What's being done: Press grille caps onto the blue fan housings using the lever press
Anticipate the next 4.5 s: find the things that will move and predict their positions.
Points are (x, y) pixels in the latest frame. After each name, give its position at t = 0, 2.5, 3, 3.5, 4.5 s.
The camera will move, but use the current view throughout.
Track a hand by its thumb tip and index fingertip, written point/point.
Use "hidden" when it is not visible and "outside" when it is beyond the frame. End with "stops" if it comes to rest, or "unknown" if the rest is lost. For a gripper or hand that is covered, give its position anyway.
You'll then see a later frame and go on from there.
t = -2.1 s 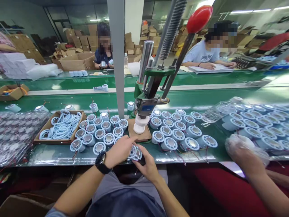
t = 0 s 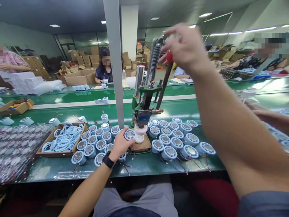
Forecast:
blue fan housing: (130, 136) (120, 163) stops
blue fan housing: hidden (156, 149) (156, 149) (155, 166) (141, 162)
light blue grille cap: (130, 134) (119, 162) stops
light blue grille cap: hidden hidden hidden (68, 133) (140, 161)
left hand: (133, 139)/(132, 130) (83, 168)/(81, 157) (62, 130)/(61, 127) (70, 130)/(70, 131) (138, 168)/(141, 159)

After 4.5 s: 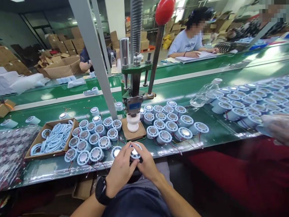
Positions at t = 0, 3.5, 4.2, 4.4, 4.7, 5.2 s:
blue fan housing: (136, 151) (118, 144) stops
blue fan housing: (199, 129) hidden (135, 152) (136, 153) (135, 152) (133, 152)
light blue grille cap: (136, 150) (118, 143) stops
light blue grille cap: hidden (53, 133) (134, 151) (135, 152) (135, 151) (133, 151)
left hand: (133, 158)/(136, 149) (51, 123)/(48, 121) (129, 151)/(136, 149) (130, 150)/(138, 147) (135, 157)/(135, 145) (133, 157)/(130, 140)

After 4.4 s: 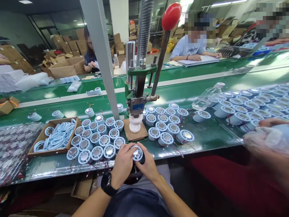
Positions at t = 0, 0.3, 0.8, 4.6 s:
blue fan housing: (137, 154) (136, 152) (134, 152) (130, 151)
blue fan housing: (154, 134) (154, 134) (154, 134) (151, 150)
light blue grille cap: (136, 153) (136, 151) (134, 151) (130, 150)
left hand: (131, 150)/(139, 148) (136, 157)/(137, 146) (134, 157)/(132, 141) (61, 122)/(59, 121)
right hand: (137, 158)/(136, 143) (137, 158)/(135, 143) (138, 158)/(137, 141) (154, 153)/(143, 149)

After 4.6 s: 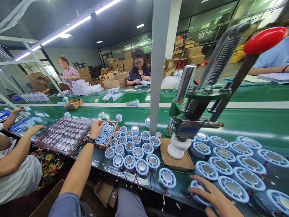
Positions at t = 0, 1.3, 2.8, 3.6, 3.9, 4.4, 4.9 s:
press lever with red knob: (266, 40) (266, 40) (249, 44) outside (269, 39) stops
blue fan housing: (200, 192) (187, 189) (177, 148) (177, 148) (177, 148) (182, 152) (191, 163)
light blue grille cap: (153, 160) (153, 160) (153, 160) (153, 160) (153, 160) (154, 161) (156, 165)
light blue grille cap: (104, 125) (188, 187) hidden hidden hidden (183, 152) (191, 161)
left hand: (106, 123)/(105, 122) (185, 198)/(186, 175) (184, 153)/(182, 140) (171, 187)/(172, 167) (167, 179)/(171, 166) (163, 181)/(169, 166) (155, 177)/(161, 163)
right hand: (204, 200)/(186, 184) (193, 202)/(189, 174) (279, 9)/(227, 41) outside/(283, 26) (214, 134)/(240, 117) (175, 151)/(193, 143) (183, 163)/(194, 151)

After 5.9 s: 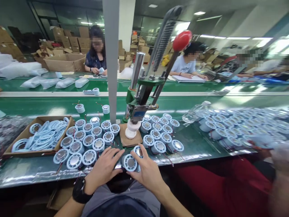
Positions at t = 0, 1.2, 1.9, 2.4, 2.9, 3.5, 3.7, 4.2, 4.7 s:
blue fan housing: hidden hidden (100, 145) (101, 162) (120, 162) (182, 139) (198, 132) hidden hidden
blue fan housing: hidden (116, 154) (112, 153) (109, 150) (123, 149) hidden hidden hidden hidden
blue fan housing: (130, 163) (187, 128) hidden hidden hidden hidden hidden hidden hidden
blue fan housing: (138, 153) (192, 122) hidden hidden hidden hidden hidden hidden hidden
light blue grille cap: hidden hidden (100, 144) (101, 161) (120, 161) (182, 137) (199, 130) hidden hidden
light blue grille cap: hidden (116, 154) (112, 152) (109, 148) (123, 148) hidden hidden hidden hidden
light blue grille cap: (131, 162) (188, 127) hidden hidden hidden hidden hidden hidden hidden
light blue grille cap: (138, 151) (192, 121) hidden hidden hidden hidden hidden hidden hidden
pair of blue fan housings: hidden hidden (111, 133) (111, 133) (111, 133) (111, 128) (113, 129) (113, 141) (109, 148)
left hand: (119, 165)/(126, 151) (120, 153)/(125, 149) (100, 158)/(103, 143) (90, 161)/(92, 151) (104, 148)/(108, 140) (116, 133)/(116, 126) (116, 134)/(116, 127) (115, 147)/(118, 139) (99, 142)/(103, 136)
right hand: (130, 172)/(130, 153) (190, 118)/(195, 115) (112, 159)/(104, 147) (104, 178)/(101, 151) (115, 173)/(115, 154) unknown

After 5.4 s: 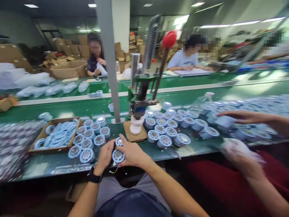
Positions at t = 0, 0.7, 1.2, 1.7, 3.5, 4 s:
pair of blue fan housings: (119, 150) (125, 159) (124, 153) (129, 163) hidden hidden
blue fan housing: (167, 105) (167, 105) (167, 105) (167, 105) hidden (152, 105)
left hand: (114, 143)/(117, 141) (107, 149)/(111, 145) (109, 149)/(112, 150) (104, 148)/(109, 143) unknown
right hand: (118, 169)/(115, 150) (128, 178)/(121, 158) (122, 167)/(120, 151) (133, 181)/(123, 161) (175, 99)/(178, 97) (151, 106)/(151, 103)

